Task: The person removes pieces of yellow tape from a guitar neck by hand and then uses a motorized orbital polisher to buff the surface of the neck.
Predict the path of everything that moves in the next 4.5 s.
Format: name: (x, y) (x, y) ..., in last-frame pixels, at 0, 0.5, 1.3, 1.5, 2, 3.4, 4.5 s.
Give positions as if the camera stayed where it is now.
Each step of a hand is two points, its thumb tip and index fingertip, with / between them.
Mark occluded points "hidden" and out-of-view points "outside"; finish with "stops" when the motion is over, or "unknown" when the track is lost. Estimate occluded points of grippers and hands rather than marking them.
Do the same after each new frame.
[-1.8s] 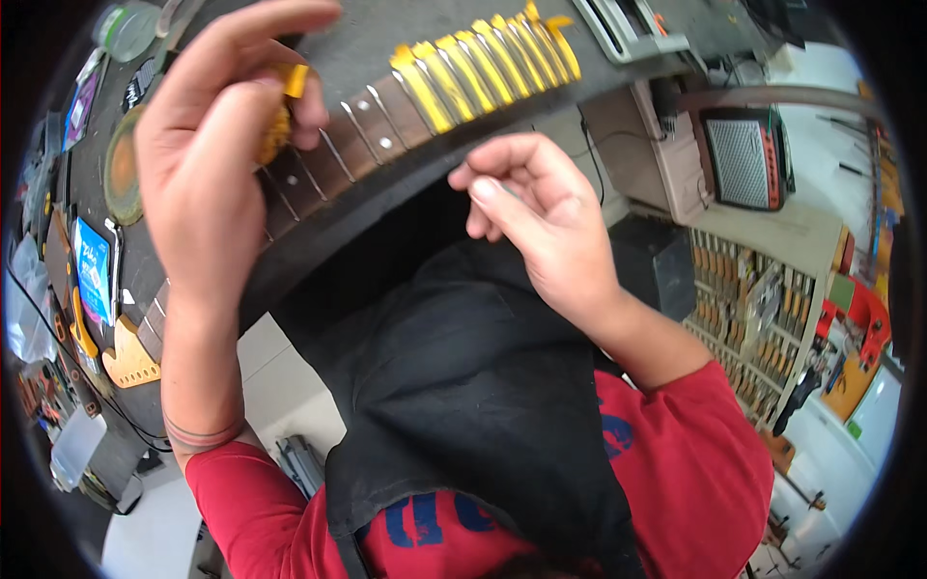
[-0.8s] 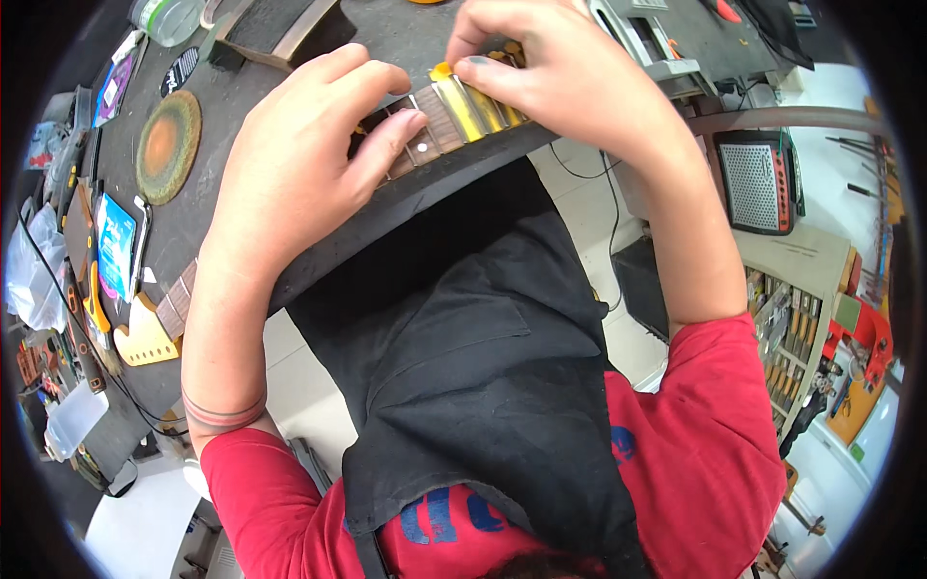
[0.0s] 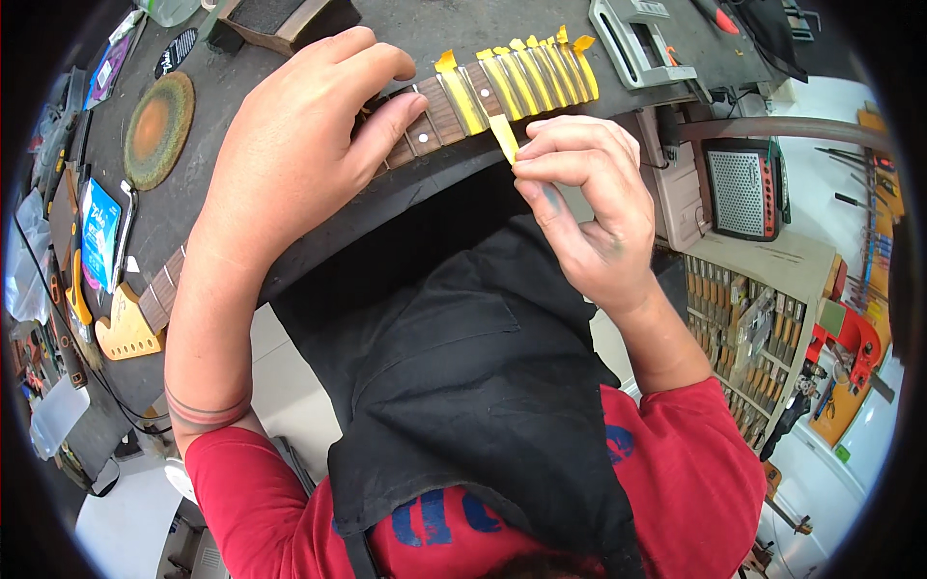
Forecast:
guitar neck: (388, 139) (380, 145) (305, 165) stops
crumpled wad of yellow tape: hidden hidden (338, 98) (348, 98) (333, 98) (341, 117) (361, 114)
short yellow tape strip: (504, 139) (524, 171) (384, 25) (388, 27) hidden hidden hidden
short yellow tape strip: (458, 98) (458, 98) (458, 98) (458, 98) (458, 98) (458, 98) (477, 145)
left hand: (408, 98)/(399, 72) (401, 92)/(414, 58) (329, 39)/(375, 36) (328, 34)/(373, 37) (353, 21)/(371, 30) (379, 38)/(400, 38) (394, 22)/(403, 55)
right hand: (523, 182)/(527, 173) (546, 195)/(556, 186) (505, 144)/(506, 118) (505, 135)/(505, 124) (503, 100)/(503, 87) (462, 31)/(474, 27) (485, 170)/(488, 162)

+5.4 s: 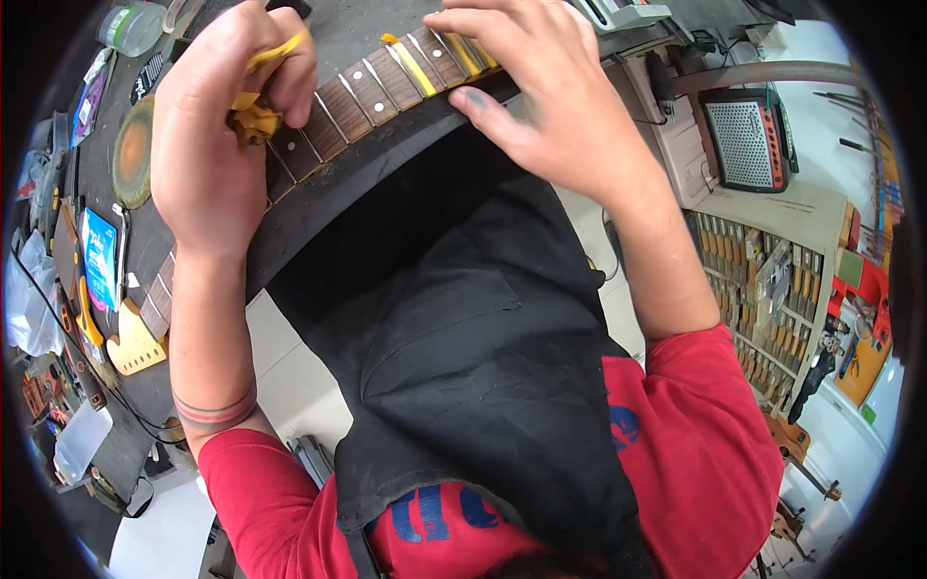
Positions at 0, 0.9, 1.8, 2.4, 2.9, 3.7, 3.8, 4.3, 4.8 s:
guitar neck: (297, 148) (297, 148) (297, 148) (297, 148) (297, 148) (297, 131) (312, 119) (301, 93) (303, 88)
crumpled wad of yellow tape: (252, 119) (350, 217) (427, 286) (404, 290) hidden hidden hidden hidden hidden
short yellow tape strip: (275, 52) (380, 158) (417, 198) (419, 255) hidden hidden hidden hidden hidden
left hand: (240, 41)/(257, 85) (333, 176)/(379, 140) (380, 251)/(391, 162) (363, 266)/(339, 191) (384, 252)/(405, 217) (319, 169)/(278, 126) (308, 165)/(282, 114) (285, 119)/(271, 85) (290, 115)/(274, 87)
right hand: (472, 90)/(450, 9) (397, 169)/(408, 144) (403, 215)/(431, 139) (413, 279)/(429, 266) (413, 282)/(417, 244) (458, 75)/outside (459, 66)/outside (427, 120)/(429, 49) (412, 123)/(413, 42)

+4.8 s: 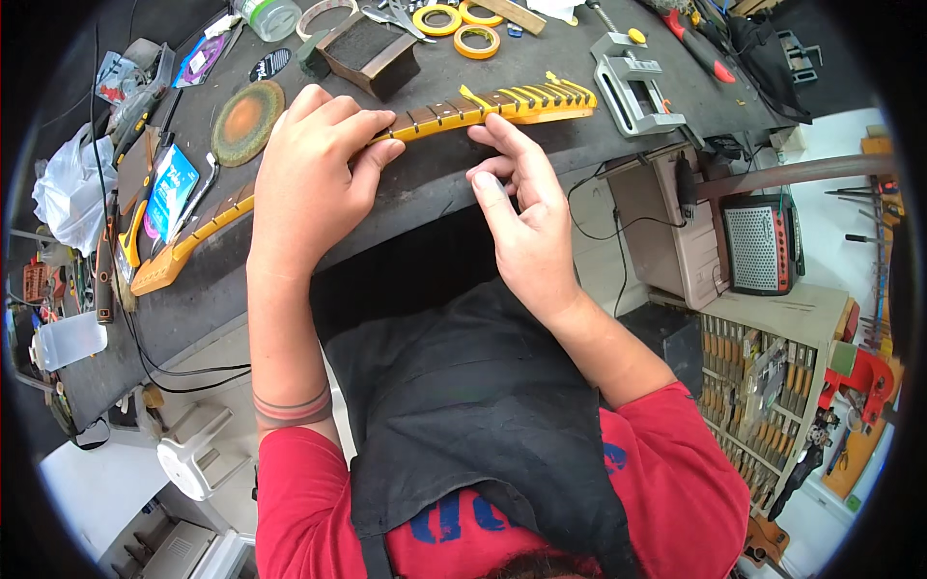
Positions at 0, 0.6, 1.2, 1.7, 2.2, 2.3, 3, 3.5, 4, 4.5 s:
left hand: (391, 144)/(385, 120) (392, 146)/(384, 120) (388, 142)/(384, 113) (388, 138)/(381, 113) (382, 129)/(377, 109) (384, 128)/(378, 107) (388, 136)/(380, 113) (393, 137)/(388, 108) (394, 135)/(387, 109) (391, 165)/(389, 127)
right hand: (476, 178)/(490, 119) (504, 140)/(509, 119) (496, 123)/(498, 100) (491, 115)/(495, 104) (496, 117)/(508, 96) (503, 128)/(519, 98) (512, 100)/(518, 90) (488, 116)/(488, 104) (482, 101)/(487, 91) (509, 134)/(500, 124)

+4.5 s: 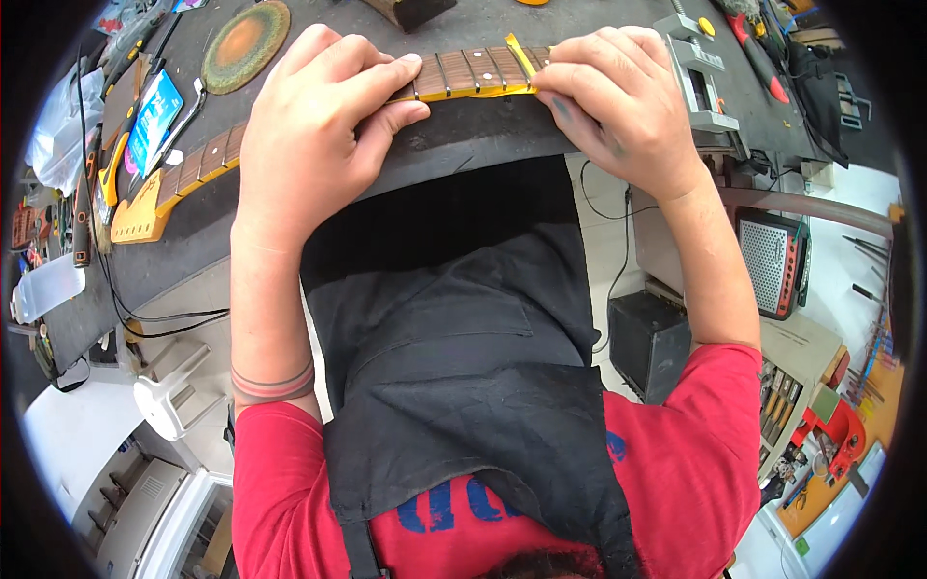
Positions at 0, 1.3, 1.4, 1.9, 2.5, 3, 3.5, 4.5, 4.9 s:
guitar neck: (427, 80) (431, 97) (432, 97) (431, 97) (291, 138) (353, 114) (375, 116) (346, 121) (359, 117)
crumpled wad of yellow tape: hidden (366, 100) (367, 99) (381, 135) (410, 204) (342, 168) (300, 148) (195, 192) (168, 227)
short yellow tape strip: (520, 58) (520, 58) (520, 58) (514, 65) (467, 157) hidden hidden hidden hidden
long yellow tape strip: (490, 93) (490, 93) (490, 93) (490, 93) (506, 104) (518, 112) (486, 149) (393, 229) (385, 237)
left hand: (406, 104)/(412, 60) (406, 126)/(415, 77) (405, 126)/(417, 77) (404, 126)/(417, 77) (475, 223)/(435, 109) (336, 172)/(328, 151) (323, 160)/(343, 121) (229, 197)/(229, 152) (190, 216)/(174, 173)
right hand: (552, 93)/(548, 79) (568, 92)/(561, 69) (561, 102)/(547, 83) (530, 58)/(533, 52) (466, 149)/(494, 127) (528, 119)/(546, 131) (498, 177)/(506, 183) (439, 301)/(442, 294) (428, 321)/(433, 316)

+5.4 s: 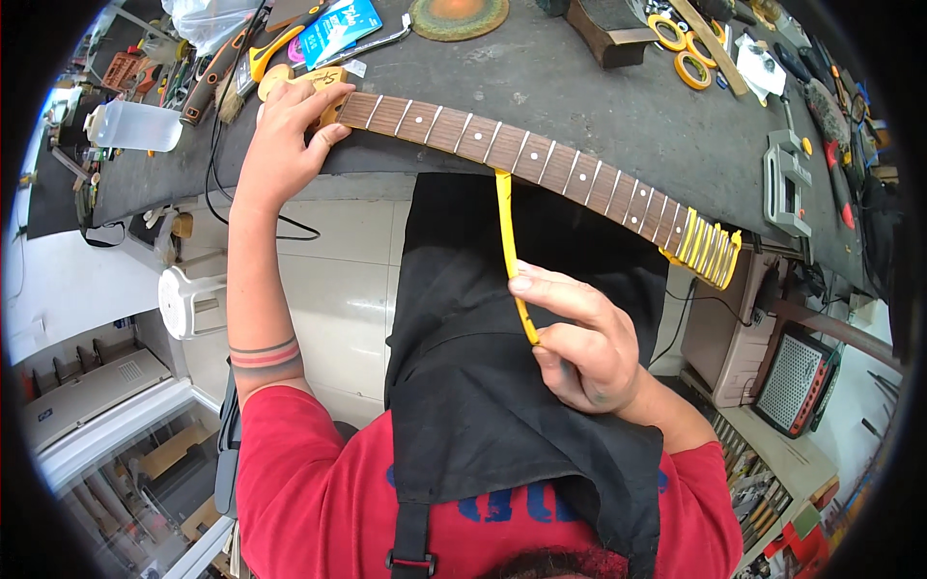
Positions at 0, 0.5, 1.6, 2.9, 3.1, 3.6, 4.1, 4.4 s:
guitar neck: (521, 152) (529, 106) (523, 92) stops
crumpled wad of yellow tape: hidden hidden hidden (343, 240) (414, 197) (460, 214) (561, 271) (583, 173)
long yellow tape strip: (510, 258) (448, 230) (374, 302) (417, 237) (436, 204) (516, 256) hidden hidden
left hand: (343, 128)/(351, 87) (346, 131)/(344, 96) (342, 164)/(340, 104) (356, 210)/(381, 165) (411, 202)/(445, 156) (447, 157)/(463, 69) (559, 239)/(603, 208) (602, 234)/(639, 209)
right hand: (527, 341)/(543, 336) (476, 358)/(479, 346) (479, 454)/(476, 441) (432, 220)/(420, 203) (447, 237)/(455, 219) (517, 243)/(511, 242) (631, 192)/(567, 138) (604, 208)/(570, 140)

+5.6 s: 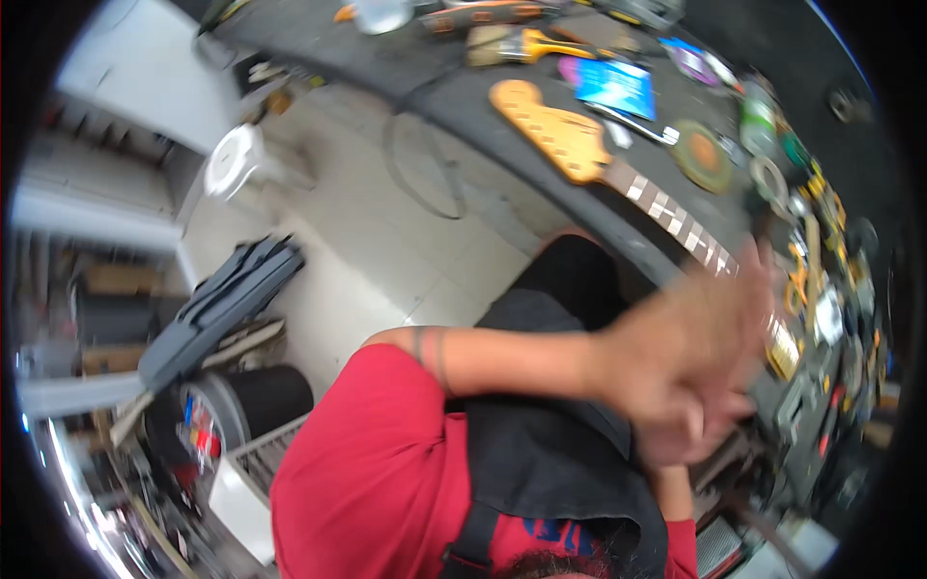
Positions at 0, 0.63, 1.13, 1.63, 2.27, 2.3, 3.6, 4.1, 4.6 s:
guitar neck: (692, 234) (692, 234) (692, 234) (692, 234) (697, 281) (695, 282) (694, 284) (693, 280) (691, 276)
left hand: (675, 470)/(777, 356) (594, 339)/(608, 236) (192, 362)/(176, 354) (415, 208)/(415, 178) (716, 328)/(748, 327) (714, 330)/(745, 329) (709, 333)/(732, 315) (702, 327)/(732, 317) (703, 319)/(733, 316)
right hand: (674, 380)/(721, 310) (636, 231)/(637, 147) (501, 299)/(501, 315) (590, 344)/(590, 338) (721, 414)/(721, 407) (728, 417)/(730, 411) (738, 412)/(741, 411) (736, 402)/(737, 399) (744, 404)/(740, 402)

